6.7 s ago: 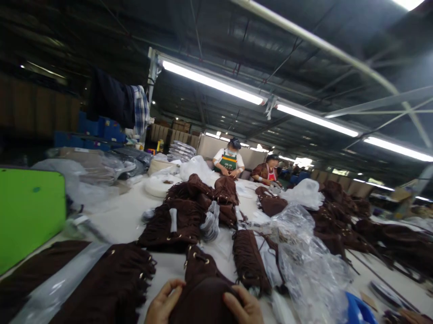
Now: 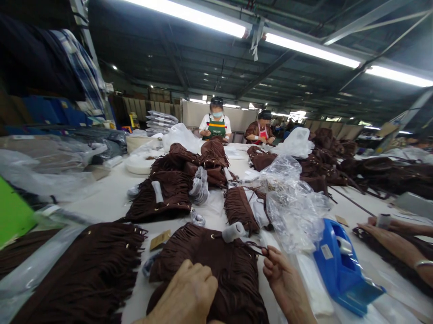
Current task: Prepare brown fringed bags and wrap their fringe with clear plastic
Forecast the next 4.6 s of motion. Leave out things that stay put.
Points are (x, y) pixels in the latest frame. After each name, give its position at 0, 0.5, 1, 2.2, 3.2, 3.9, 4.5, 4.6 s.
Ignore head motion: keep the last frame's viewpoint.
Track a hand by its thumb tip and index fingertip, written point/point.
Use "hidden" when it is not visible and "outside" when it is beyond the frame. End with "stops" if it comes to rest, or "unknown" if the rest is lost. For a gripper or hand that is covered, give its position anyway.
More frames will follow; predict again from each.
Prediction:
brown fringed bucket bag: (206, 270) (205, 277) (204, 285) (210, 286) (212, 288) (211, 287) (208, 287) (208, 287)

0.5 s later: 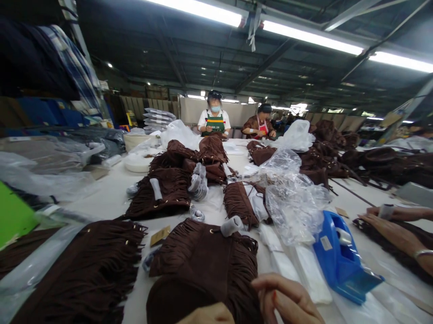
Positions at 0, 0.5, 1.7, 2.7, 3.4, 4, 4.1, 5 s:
brown fringed bucket bag: (203, 270) (203, 277) (208, 279) (210, 281) (210, 280) (206, 280) (206, 280) hidden

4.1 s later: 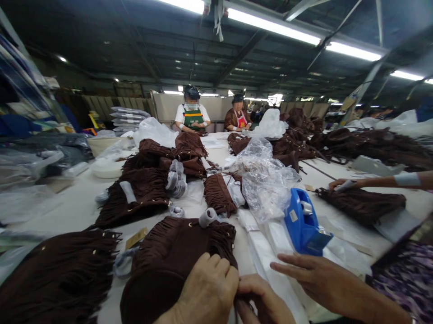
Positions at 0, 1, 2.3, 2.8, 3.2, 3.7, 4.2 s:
right hand: (283, 275)/(272, 269) (311, 286)/(289, 280) (277, 258)/(268, 264) (270, 265)/(263, 256) (279, 260)/(272, 263) (280, 256)/(279, 261) (276, 257)/(279, 253)

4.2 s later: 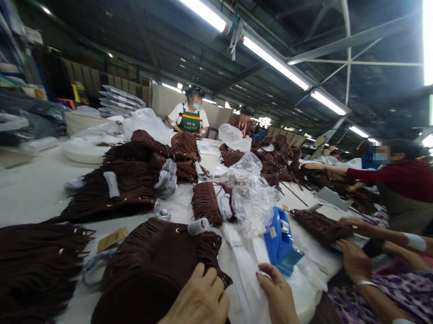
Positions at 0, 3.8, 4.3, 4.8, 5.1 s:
brown fringed bucket bag: (159, 270) (159, 270) (159, 270) (159, 270) (168, 274)
clear plastic strip: (261, 254) hidden hidden hidden (346, 239)
left hand: (227, 297)/(219, 299) (216, 308)/(222, 297) unknown

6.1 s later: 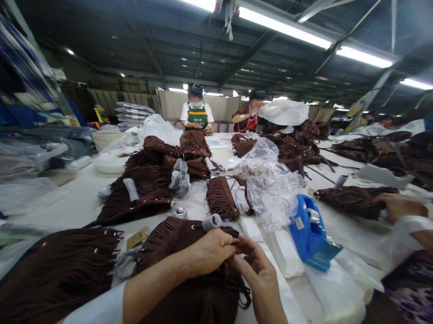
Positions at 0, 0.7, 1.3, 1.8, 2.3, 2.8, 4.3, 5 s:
left hand: (236, 250)/(235, 263) (236, 260)/(234, 265) (231, 316)/(246, 321) (239, 251)/(244, 257) (234, 233)/(240, 240) (231, 236)/(236, 239) (239, 233)/(233, 248) (237, 221)/(229, 242)
right hand: (241, 254)/(240, 240) (245, 252)/(242, 253) (239, 263)/(240, 256) (248, 257)/(248, 247) (234, 249)/(235, 245) (243, 253)/(243, 256) (232, 247)/(233, 250) (241, 243)/(238, 248)

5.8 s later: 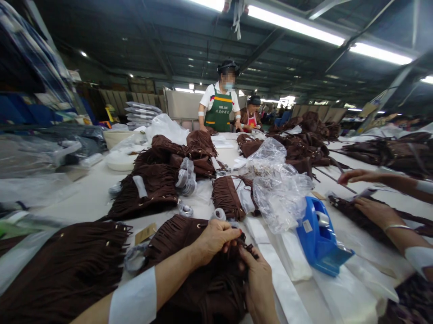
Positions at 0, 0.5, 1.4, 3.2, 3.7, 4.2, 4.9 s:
brown fringed bucket bag: (195, 270) (194, 271) (195, 269) (167, 259) (169, 248) (156, 252) (164, 263)
left hand: (244, 227)/(233, 242) (240, 234)/(241, 245) (245, 258)/(238, 264) unknown

